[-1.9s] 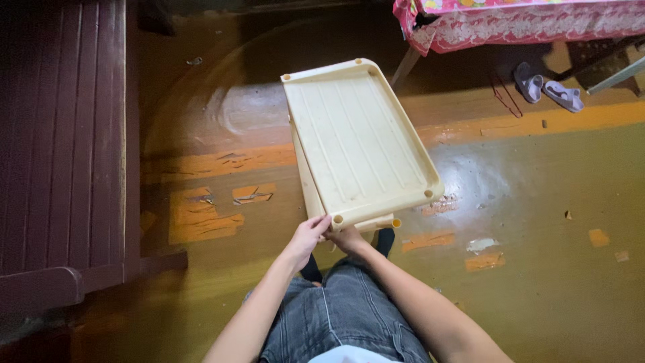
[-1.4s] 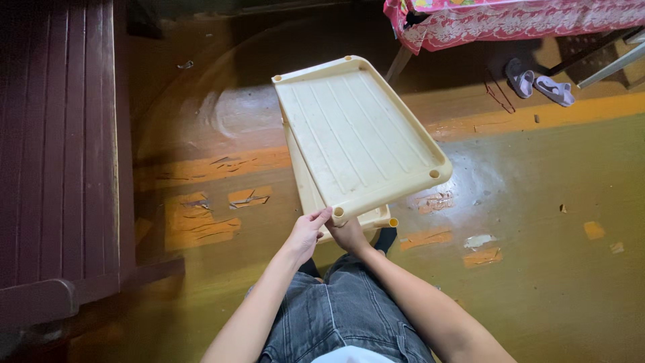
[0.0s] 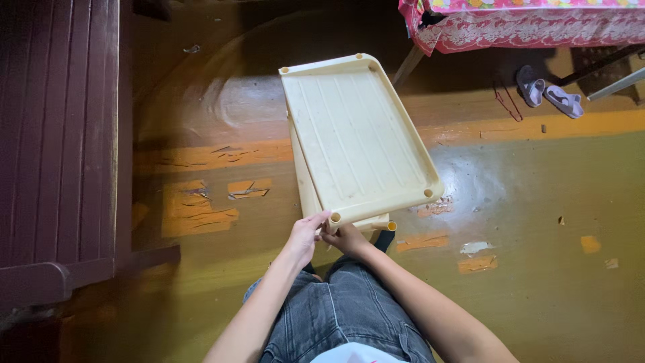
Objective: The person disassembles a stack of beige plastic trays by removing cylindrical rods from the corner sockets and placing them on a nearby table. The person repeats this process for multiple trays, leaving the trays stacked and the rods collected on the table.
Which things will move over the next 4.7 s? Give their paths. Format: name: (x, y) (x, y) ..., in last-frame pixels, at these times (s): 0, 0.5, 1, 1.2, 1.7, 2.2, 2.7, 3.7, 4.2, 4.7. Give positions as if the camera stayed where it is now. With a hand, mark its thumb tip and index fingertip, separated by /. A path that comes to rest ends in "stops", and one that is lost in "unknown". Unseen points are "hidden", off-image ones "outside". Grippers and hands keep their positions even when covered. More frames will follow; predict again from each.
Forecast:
beige cylindrical rod: hidden hidden (331, 234) (330, 230) hidden hidden hidden hidden (320, 227) (317, 227)
left hand: (325, 213)/(330, 217) (326, 239)/(325, 223) (327, 236)/(335, 226) (332, 234)/(332, 220) (328, 215)/(325, 213) (334, 219)/(327, 208) (331, 218)/(338, 213) (326, 210)/(326, 214) (327, 231)/(328, 225) (330, 228)/(317, 219)
right hand: (322, 236)/(324, 234) (328, 234)/(325, 233) (368, 216)/(357, 216) (366, 212)/(358, 211) (354, 205)/(341, 209) stops

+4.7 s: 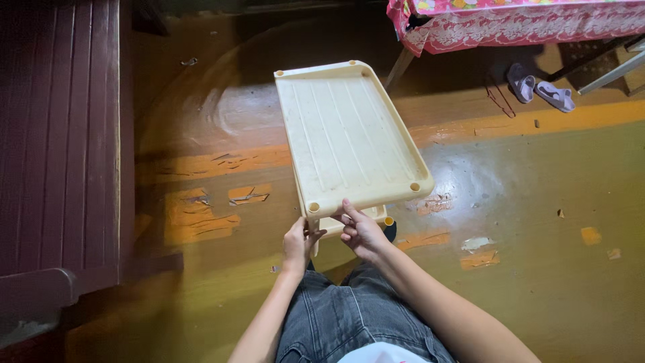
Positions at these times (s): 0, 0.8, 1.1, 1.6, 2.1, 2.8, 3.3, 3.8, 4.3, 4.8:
beige cylindrical rod: (312, 228) (312, 229) (313, 227) (311, 226) (297, 233) (304, 236) (328, 230) (382, 205) (470, 182) (539, 148)
left hand: (325, 229)/(312, 221) (322, 231)/(312, 223) (322, 232)/(312, 226) (317, 234)/(317, 226) (303, 239)/(297, 233) (308, 244)/(305, 234) (326, 240)/(325, 228) (367, 213)/(361, 202) (412, 168)/(412, 179) (487, 140)/(485, 143)
right hand: (348, 201)/(339, 212) (344, 207)/(337, 216) (344, 204)/(338, 216) (345, 201)/(337, 213) (346, 216)/(348, 225) (354, 223)/(354, 225) (357, 222)/(348, 223) (399, 204)/(394, 195) (530, 182)/(516, 173) (596, 155)/(578, 147)

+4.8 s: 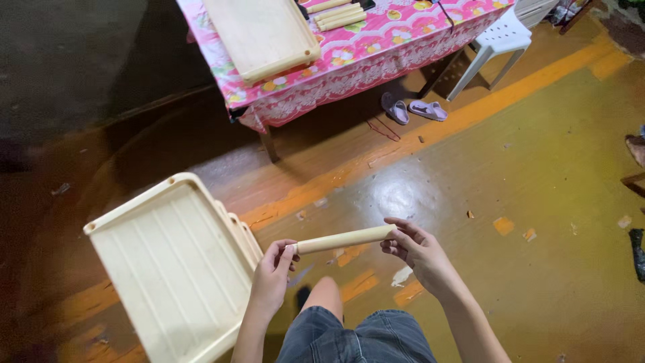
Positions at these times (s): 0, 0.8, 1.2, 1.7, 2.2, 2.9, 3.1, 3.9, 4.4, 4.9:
beige cylindrical rod: (343, 240) (331, 50) (334, 4) outside outside (342, 7) (343, 6) outside stops
left hand: (291, 247)/(298, 245) (285, 98)/(288, 100) (291, 62)/(294, 65) (322, 33)/(323, 39) (318, 31)/(314, 35) (318, 48)/(316, 51) (318, 47)/(317, 50) (323, 46)/(318, 47) (337, 17)/(342, 18) (326, 30)/(332, 30)
right hand: (397, 231)/(386, 220) (377, 88)/(370, 84) (375, 47)/(372, 48) (387, 12)/(386, 14) (372, 28)/(371, 28) (362, 49)/(360, 50) (362, 48)/(361, 49) (369, 25)/(365, 28) outside/(375, 2) (375, 6)/(364, 13)

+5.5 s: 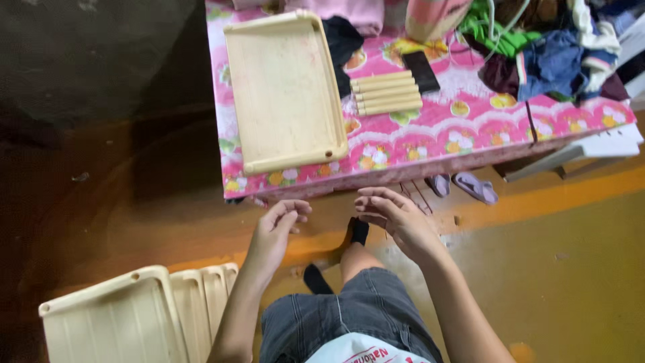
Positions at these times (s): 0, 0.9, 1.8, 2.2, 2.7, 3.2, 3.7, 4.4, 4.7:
beige plastic tray: (113, 328) (113, 328) (113, 328) (113, 328) (113, 328) (113, 328) (129, 353) (117, 342) (130, 330)
left hand: (293, 212)/(307, 206) (357, 330)/(370, 318) outside outside outside outside outside outside outside
right hand: (376, 202)/(363, 194) (458, 317)/(437, 304) outside outside outside outside outside outside outside

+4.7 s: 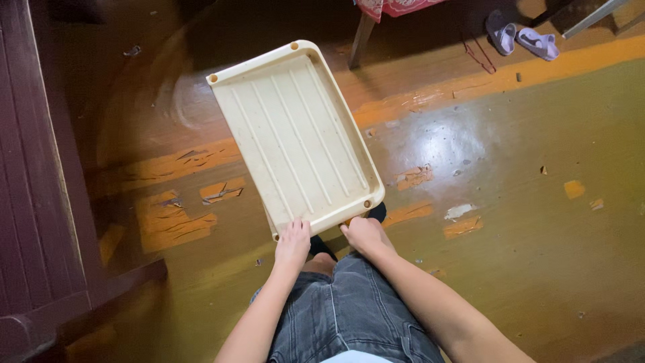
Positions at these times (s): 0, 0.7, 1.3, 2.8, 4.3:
beige plastic tray: (296, 139) (294, 137) (297, 140) (294, 141) (285, 127)
beige cylindrical rod: (347, 223) (344, 225) (344, 225) (360, 221) (366, 204)
left hand: (303, 236)/(303, 228) (296, 231)/(298, 227) (293, 231)/(295, 223) (299, 231)/(299, 227) (315, 206)/(323, 202)
right hand: (341, 226)/(354, 230) (341, 226)/(353, 226) (340, 226)/(351, 228) (363, 220)/(372, 222) (423, 199)/(417, 212)

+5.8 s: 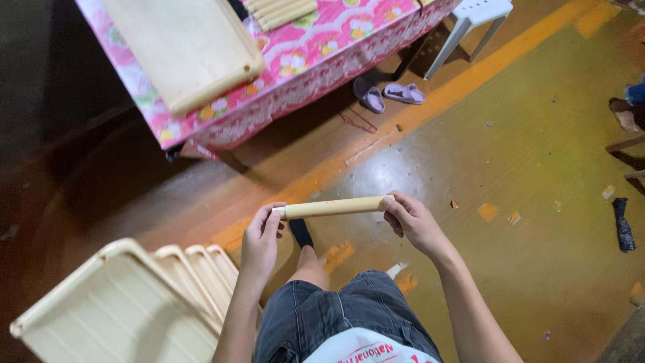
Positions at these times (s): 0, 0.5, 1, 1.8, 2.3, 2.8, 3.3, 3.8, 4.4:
beige cylindrical rod: (333, 208) (305, 131) (294, 82) (309, 22) (287, 27) (279, 40) (282, 47) stops
left hand: (276, 211)/(286, 206) (253, 132)/(263, 131) (246, 83)/(255, 84) (273, 29)/(270, 31) (259, 38)/(255, 44) (258, 58)/(250, 55) (260, 62)/(252, 62) (264, 52)/(246, 47) (287, 21)/(293, 17)
right hand: (387, 200)/(384, 213) (354, 120)/(353, 135) (338, 67)/(335, 80) outside/(346, 4) (317, 13)/(318, 11) (305, 24)/(305, 24) (309, 37)/(309, 33) (313, 22)/(311, 21) outside

